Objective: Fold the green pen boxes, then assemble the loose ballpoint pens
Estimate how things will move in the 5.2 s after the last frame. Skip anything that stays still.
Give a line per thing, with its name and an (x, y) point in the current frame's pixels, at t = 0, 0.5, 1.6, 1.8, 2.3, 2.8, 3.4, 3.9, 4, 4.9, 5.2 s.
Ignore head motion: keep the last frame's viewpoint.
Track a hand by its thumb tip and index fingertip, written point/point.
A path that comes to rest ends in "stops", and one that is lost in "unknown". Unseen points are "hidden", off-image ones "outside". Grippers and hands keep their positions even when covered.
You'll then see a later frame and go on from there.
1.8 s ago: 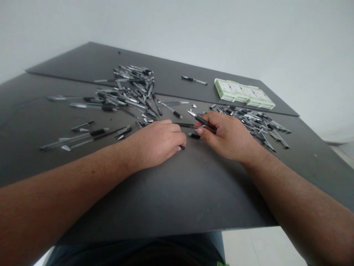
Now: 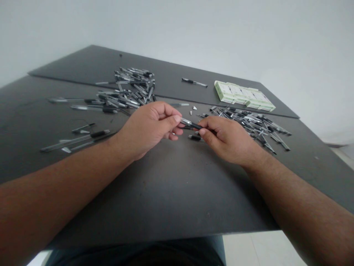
clear pen with black grip: (200, 128) (201, 129) (200, 128) (203, 119) (196, 92) (194, 84) stops
clear pen cap with black clip: (185, 122) (187, 125) (186, 123) (192, 112) (189, 90) (188, 82) stops
clear pen barrel with black grip: hidden hidden hidden hidden hidden hidden hidden hidden hidden (204, 130) (211, 121)
left hand: (185, 120)/(178, 119) (185, 124)/(179, 123) (181, 120)/(177, 122) (179, 123)/(177, 127) (181, 133)/(181, 137) (187, 138)/(186, 142) (185, 140)/(186, 144) (183, 139)/(184, 144) (180, 136)/(183, 140) (167, 121)/(171, 122) (165, 122)/(168, 122)
right hand: (198, 130)/(196, 134) (201, 131)/(196, 136) (199, 130)/(195, 134) (206, 120)/(200, 123) (199, 92)/(197, 92) (196, 84)/(196, 84) (196, 83)/(195, 83) (211, 129)/(208, 129) (210, 132)/(206, 133) (206, 132)/(204, 133) (211, 125)/(211, 127)

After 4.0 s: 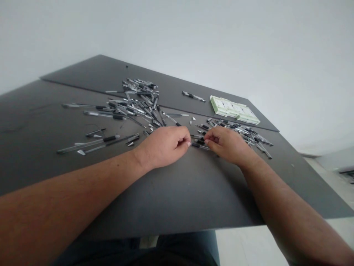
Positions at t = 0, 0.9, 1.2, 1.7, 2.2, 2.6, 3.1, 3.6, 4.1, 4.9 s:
thin ink refill: (183, 135) (183, 135) (183, 135) (183, 135) (183, 134) (184, 134) (182, 127) (182, 129) stops
clear pen barrel with black grip: hidden (202, 138) (209, 131) (211, 131) (209, 132) (208, 133) (213, 137) stops
left hand: (184, 143)/(186, 146) (172, 129)/(174, 130) (168, 130)/(170, 130) (167, 133)/(168, 134) (168, 133)/(167, 135) (169, 133)/(168, 136) (165, 125)/(164, 127) (166, 128)/(165, 129) stops
right hand: (207, 141)/(204, 141) (204, 140)/(203, 141) (209, 135)/(208, 136) (211, 134)/(210, 134) (209, 136)/(209, 136) (208, 137)/(207, 137) (215, 133)/(214, 132) (214, 134)/(211, 134) (214, 136)/(210, 135) (213, 137)/(210, 136)

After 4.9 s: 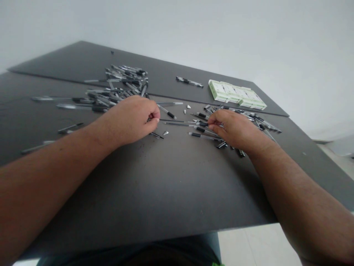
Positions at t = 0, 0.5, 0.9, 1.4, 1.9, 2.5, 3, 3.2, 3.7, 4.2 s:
thin ink refill: (173, 120) (173, 122) (173, 122) (173, 123) (174, 122) (174, 124) (180, 132) (182, 135) (185, 124) (184, 124)
clear pen barrel with black grip: (208, 126) (208, 126) (208, 127) (207, 128) (208, 127) (205, 129) (197, 135) (192, 137) (198, 131) (197, 131)
left hand: (155, 120)/(154, 122) (155, 122)/(155, 123) (155, 122)/(156, 123) (156, 122)/(155, 123) (156, 122)/(155, 124) (156, 123)/(156, 124) (170, 130)/(170, 133) (174, 133)/(173, 136) (158, 118)/(162, 119) (166, 133)/(164, 133)
right hand: (211, 126)/(207, 125) (210, 126)/(207, 126) (209, 127)/(207, 126) (210, 127)/(207, 127) (210, 128)/(207, 128) (208, 129)/(205, 129) (196, 136)/(191, 134) (192, 139)/(186, 137) (198, 133)/(193, 132) (197, 134)/(194, 132)

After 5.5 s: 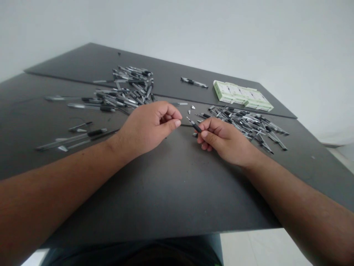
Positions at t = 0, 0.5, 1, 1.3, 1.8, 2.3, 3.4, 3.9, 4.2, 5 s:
clear pen barrel with black grip: (201, 132) (200, 133) (198, 137) stops
silver cone pen tip: (180, 121) (183, 125) (183, 132) (184, 133) (186, 134) (186, 133) (184, 135) (184, 135) (184, 136) (183, 133)
left hand: (177, 122)/(177, 123) (177, 124)/(179, 123) (179, 131)/(181, 132) (180, 133)/(182, 134) stops
right hand: (194, 137)/(198, 134) (200, 137)/(198, 136) (197, 139)/(195, 140) (196, 141)/(195, 139) (197, 143)/(198, 139) stops

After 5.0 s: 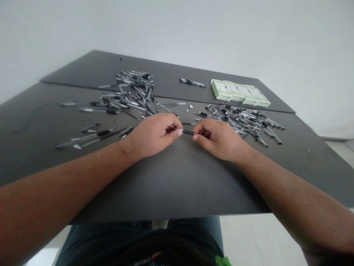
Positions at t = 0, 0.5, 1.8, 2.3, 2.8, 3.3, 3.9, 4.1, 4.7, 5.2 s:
clear pen barrel with black grip: (195, 134) (196, 138) (206, 125) (202, 129) (201, 131) (198, 133) (196, 136) stops
silver cone pen tip: (181, 131) (182, 133) (192, 119) (188, 123) (187, 127) (184, 131) (182, 136) stops
clear pen cap with black clip: hidden hidden hidden (161, 132) (166, 128) (174, 130) (177, 135) (177, 135) stops
left hand: (179, 131)/(178, 132) (176, 132)/(180, 135) (170, 127)/(176, 119) (155, 120)/(161, 120) (163, 129)/(165, 129) (170, 132)/(172, 132) (174, 136)/(176, 135) (175, 136)/(177, 136) (175, 137)/(178, 138) (175, 139)/(177, 139)
right hand: (193, 137)/(195, 137) (192, 132)/(195, 139) (201, 129)/(200, 128) (198, 133)/(195, 131) (197, 133)/(193, 132) (197, 135)/(188, 134) (194, 138)/(185, 137) stops

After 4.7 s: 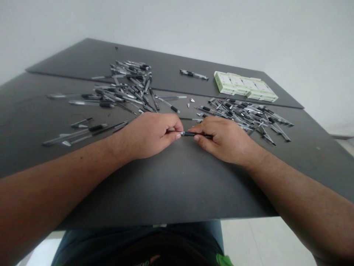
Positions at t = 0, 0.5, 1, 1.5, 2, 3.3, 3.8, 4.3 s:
clear pen barrel with black grip: (198, 134) (198, 136) (199, 126) (203, 86) (194, 77) stops
silver cone pen tip: (183, 134) (182, 135) (187, 124) (194, 84) hidden hidden hidden hidden
clear pen cap with black clip: (178, 133) (179, 134) (184, 124) (191, 83) (186, 77) (183, 72) stops
left hand: (175, 134)/(178, 134) (175, 135)/(178, 136) (176, 124)/(175, 111) (176, 130)/(179, 123) (178, 133)/(181, 130) (176, 131)/(176, 134) (175, 132)/(175, 133) (166, 120)/(168, 120)
right hand: (195, 136)/(184, 134) (195, 136)/(184, 135) (200, 127)/(191, 126) (205, 89)/(200, 86) (192, 82)/(195, 77) (207, 116)/(203, 117) (207, 130)/(203, 129) (204, 130)/(201, 130)

